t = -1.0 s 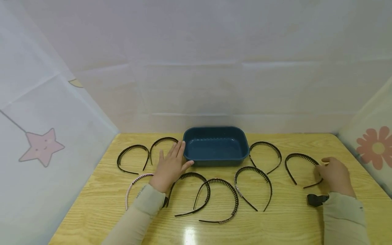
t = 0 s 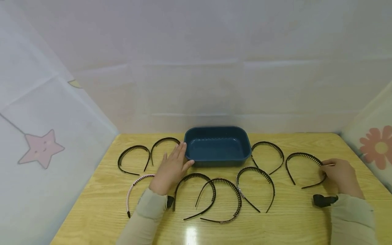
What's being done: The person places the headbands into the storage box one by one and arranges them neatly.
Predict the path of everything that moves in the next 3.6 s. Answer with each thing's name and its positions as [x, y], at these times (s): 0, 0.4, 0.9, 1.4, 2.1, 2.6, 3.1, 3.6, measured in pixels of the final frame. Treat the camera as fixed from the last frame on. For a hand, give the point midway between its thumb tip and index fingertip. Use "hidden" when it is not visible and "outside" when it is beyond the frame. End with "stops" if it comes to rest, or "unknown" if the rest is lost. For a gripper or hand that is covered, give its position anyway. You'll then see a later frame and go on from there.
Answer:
black toothed headband: [306, 168] [306, 163] [308, 155] [298, 149] [277, 146] [262, 144] [241, 142] [224, 138]
right hand: [318, 165] [320, 160] [323, 152] [311, 146] [289, 145] [273, 143] [252, 140] [235, 134]

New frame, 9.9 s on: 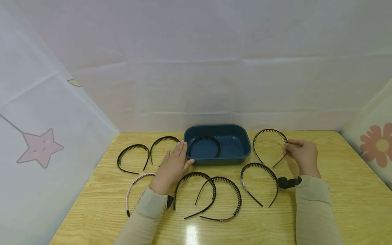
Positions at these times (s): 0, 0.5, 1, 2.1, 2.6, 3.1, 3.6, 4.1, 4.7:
thin black decorated headband: [270, 146] [271, 137] [271, 126] [241, 126] [230, 134] [226, 139] [226, 140] [228, 145] [228, 145]
right hand: [281, 143] [282, 138] [282, 130] [252, 130] [240, 135] [234, 139] [234, 140] [236, 140] [248, 138]

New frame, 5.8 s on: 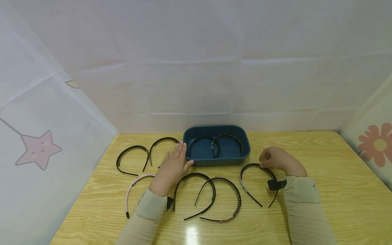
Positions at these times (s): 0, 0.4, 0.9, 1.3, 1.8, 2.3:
black headband with silver decorations: [258, 182] [259, 183] [259, 183] [258, 183] [253, 180] [243, 163]
right hand: [256, 164] [256, 169] [257, 168] [256, 166] [251, 161] [248, 148]

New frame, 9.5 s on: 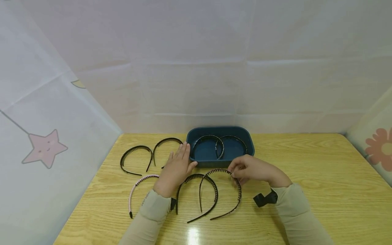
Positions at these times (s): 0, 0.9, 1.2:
black headband with pinkish beads: [221, 191] [230, 166] [231, 154]
right hand: [225, 173] [236, 151] [242, 144]

